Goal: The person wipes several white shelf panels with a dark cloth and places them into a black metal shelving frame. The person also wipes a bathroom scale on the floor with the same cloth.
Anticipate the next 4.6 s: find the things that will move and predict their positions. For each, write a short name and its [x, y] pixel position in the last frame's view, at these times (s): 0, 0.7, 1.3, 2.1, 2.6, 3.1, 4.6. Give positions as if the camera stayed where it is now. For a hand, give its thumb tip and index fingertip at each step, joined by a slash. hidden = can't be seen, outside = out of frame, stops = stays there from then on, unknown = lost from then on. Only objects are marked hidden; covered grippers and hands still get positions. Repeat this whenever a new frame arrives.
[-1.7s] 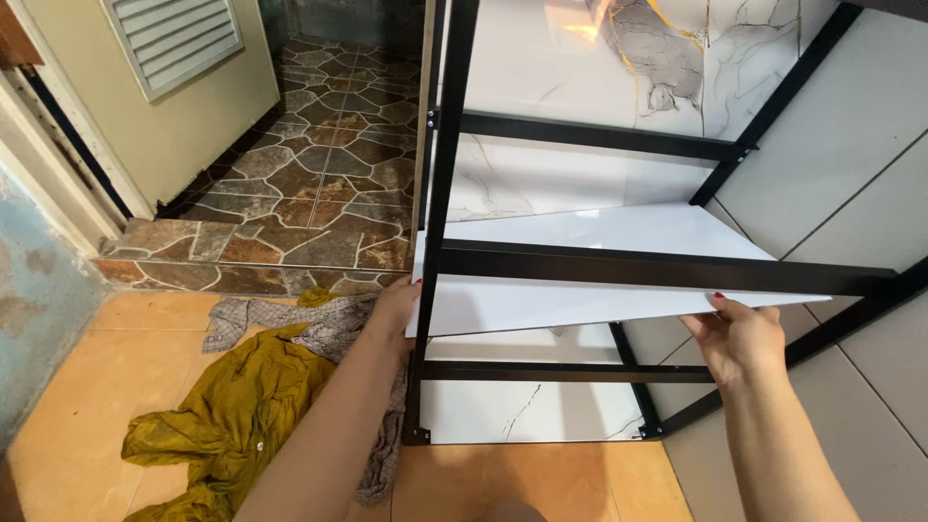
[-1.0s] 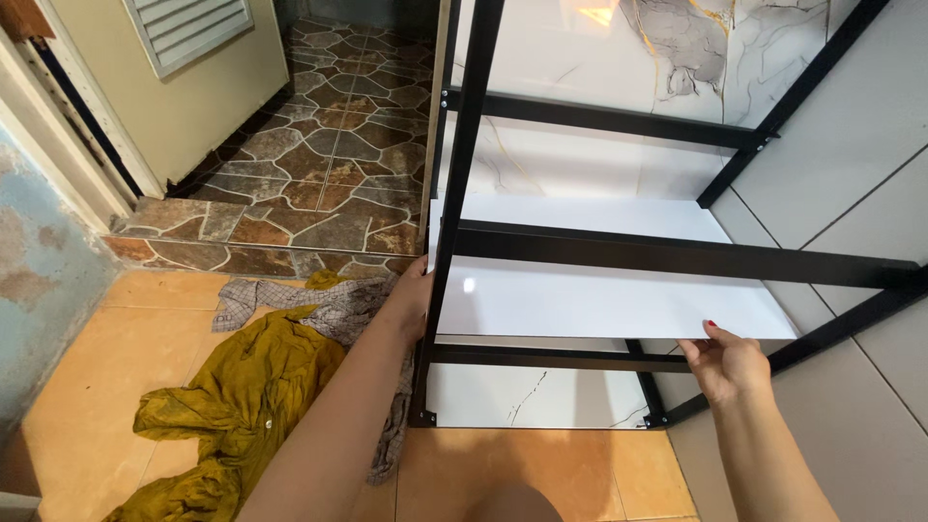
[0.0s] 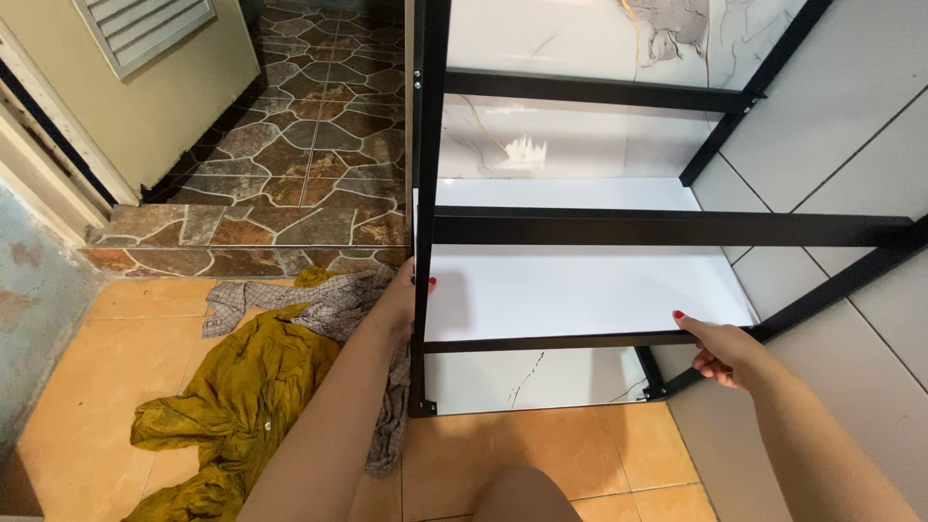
white shelf panel: [573, 255] [571, 263] [568, 278] [580, 279] [598, 291] stops
dark cloth with purple pattern: hidden hidden hidden outside outside outside [140, 487]
left hand: [435, 278]/[430, 254] [436, 272]/[444, 253] [438, 290]/[441, 302] [409, 283]/[429, 307] [286, 314]/[296, 317] outside unknown
right hand: [677, 316]/[696, 352] [554, 310]/[575, 267] [494, 320]/[512, 281] [496, 320]/[512, 279] [507, 358]/[512, 355] outside/[233, 520] [88, 486]/[56, 440]

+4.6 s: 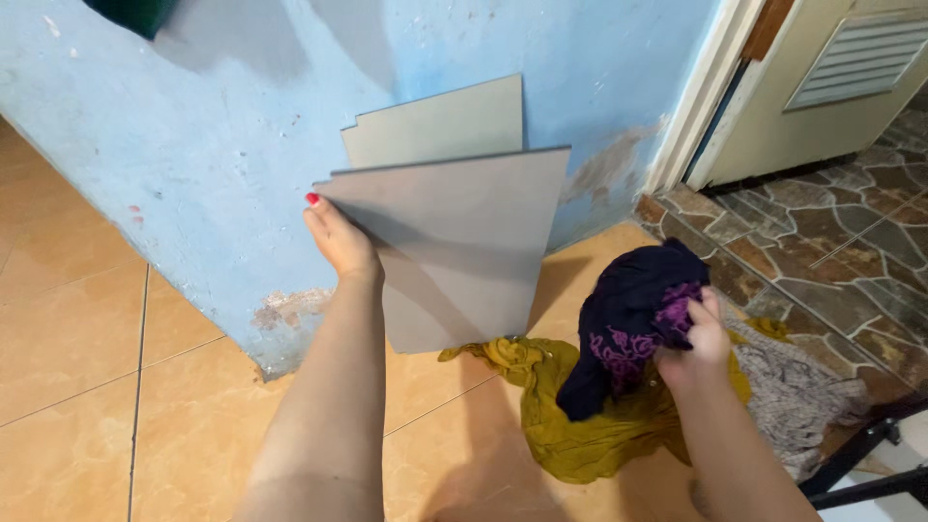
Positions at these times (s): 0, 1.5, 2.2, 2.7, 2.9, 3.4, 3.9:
white shelf panel with grey back: [457, 246] [587, 320] [557, 341] [536, 363] [531, 377] [515, 382] [507, 389]
dark cloth with purple pattern: [635, 319] [620, 449] [554, 428] [514, 380] [476, 371] [448, 354] [535, 389]
left hand: [316, 203]/[331, 204] [529, 167]/[577, 195] [497, 190]/[541, 221] [429, 242]/[482, 265] [385, 266]/[459, 286] [397, 354]/[420, 312] [417, 351]/[417, 319]
right hand: [677, 297]/[682, 265] [620, 475]/[647, 446] [567, 380]/[576, 359] [484, 327]/[496, 290] [421, 332]/[418, 290] [377, 288]/[382, 259] [535, 276]/[545, 266]

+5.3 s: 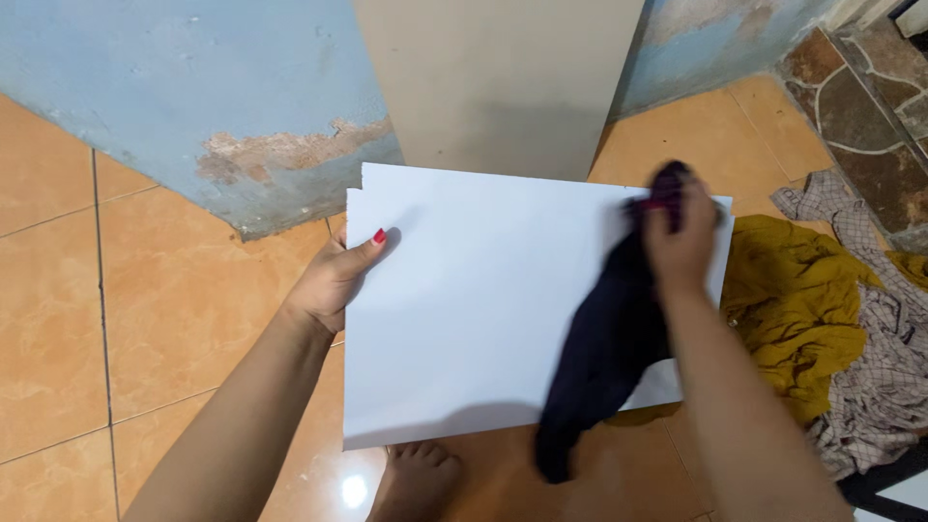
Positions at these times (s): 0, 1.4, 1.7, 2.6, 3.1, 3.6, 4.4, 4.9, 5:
white shelf panel with grey back: [529, 302] [541, 295] [538, 292] [526, 294] [536, 308] [596, 296] [452, 400] [493, 286] [525, 239]
dark cloth with purple pattern: [616, 319] [441, 385] [469, 400] [614, 334] [502, 300] [720, 353] [501, 496] [491, 499] [482, 486]
left hand: [389, 235]/[401, 206] [380, 189]/[420, 200] [378, 190]/[423, 199] [343, 203]/[394, 208] [326, 224]/[384, 205] [376, 216]/[380, 155] [323, 361]/[319, 312] [382, 338]/[399, 277] [405, 301]/[419, 244]
right hand: [655, 208]/[685, 179] [352, 399]/[346, 335] [409, 465]/[387, 411] [597, 258]/[624, 234] [475, 240]/[501, 159] [767, 337]/[800, 280] [513, 485]/[542, 457] [495, 485]/[524, 449] [487, 462]/[517, 419]

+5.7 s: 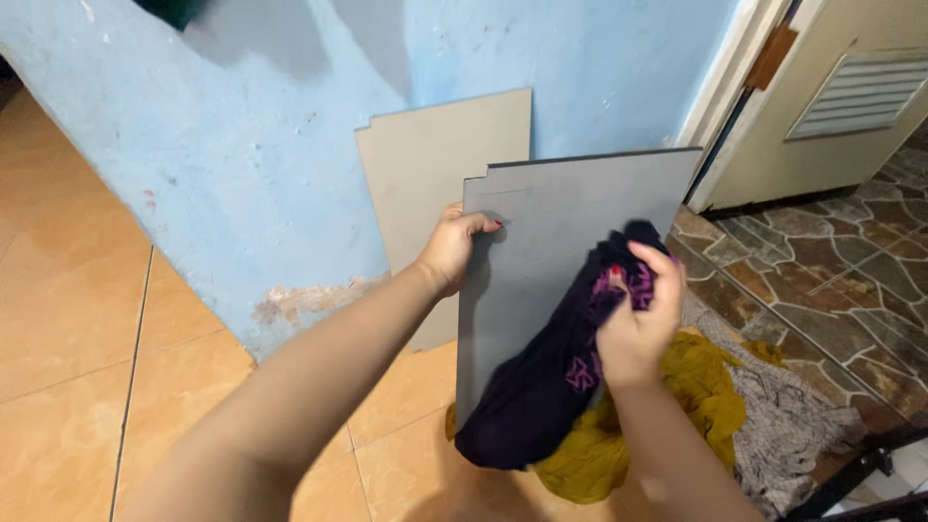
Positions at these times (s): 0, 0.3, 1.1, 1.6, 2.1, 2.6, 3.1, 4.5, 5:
white shelf panel with grey back: [563, 290] [574, 251] [599, 315] [584, 316] [569, 319] [572, 299] [563, 290] [584, 285] [595, 304]
dark cloth with purple pattern: [566, 362] [504, 406] [609, 227] [612, 269] [658, 242] [528, 283] [547, 422] [490, 450] [514, 434]
left hand: [492, 223]/[498, 217] [485, 179]/[482, 171] [523, 230]/[536, 222] [502, 262]/[516, 252] [503, 261]/[514, 256] [457, 220]/[492, 237] [468, 217]/[499, 233] [483, 205]/[510, 212] [532, 198]/[537, 239]
right hand: [612, 278]/[628, 252] [528, 352]/[526, 328] [560, 195]/[568, 161] [622, 180]/[642, 183] [714, 165]/[751, 157] [483, 303]/[484, 260] [516, 462]/[514, 449] [489, 468]/[493, 431] [538, 428]/[586, 371]

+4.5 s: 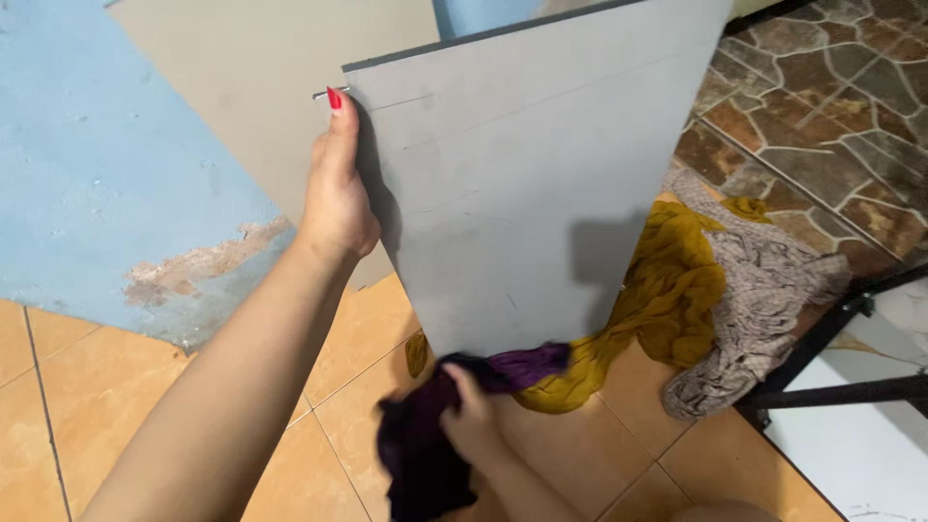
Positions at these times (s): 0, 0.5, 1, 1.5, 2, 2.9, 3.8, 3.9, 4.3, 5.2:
white shelf panel with grey back: [522, 196] [540, 222] [615, 147] [669, 94] [553, 138] [741, 48] outside outside outside hidden
dark cloth with purple pattern: [432, 428] outside outside outside outside outside hidden hidden hidden hidden
left hand: [330, 97]/[398, 97] [412, 69]/[446, 135] [406, 24]/[514, 32] outside outside outside outside outside outside unknown
right hand: [454, 408]/[454, 366] [492, 378]/[544, 299] [566, 326]/[619, 256] [867, 195]/outside [748, 192]/[742, 156] outside outside unknown

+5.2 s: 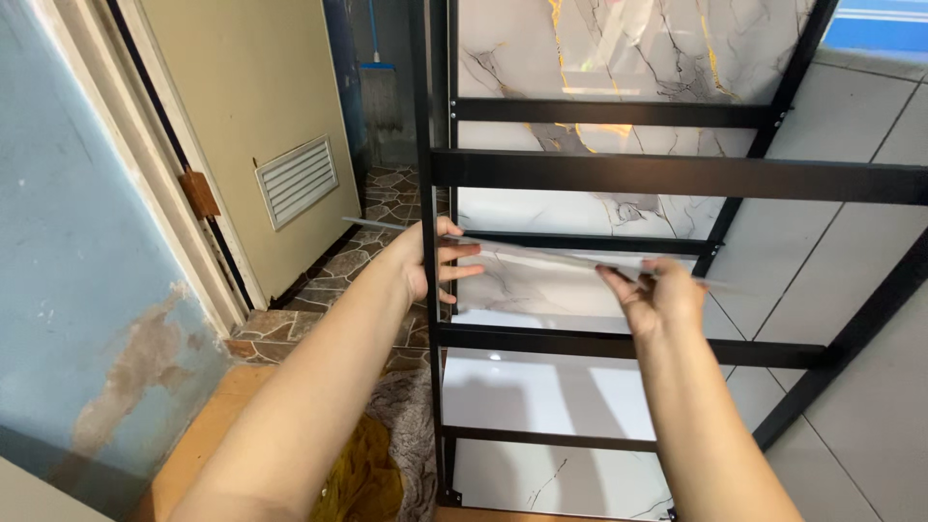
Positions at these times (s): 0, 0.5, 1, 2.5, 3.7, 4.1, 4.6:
white shelf panel with grey back: [558, 261] [619, 262] [640, 255] [617, 260] [614, 275] stops
left hand: [456, 227]/[461, 236] [415, 218]/[466, 248] [444, 241]/[474, 263] [447, 254]/[458, 260] [457, 274]/[456, 286] [460, 277]/[464, 289] [460, 287]/[460, 300]
right hand: [648, 257]/[655, 257] [747, 263]/[737, 258] [773, 255]/[760, 251] [738, 278]/[721, 263] [738, 295]/[734, 322] [768, 322]/[762, 325] [634, 364]/[649, 314]

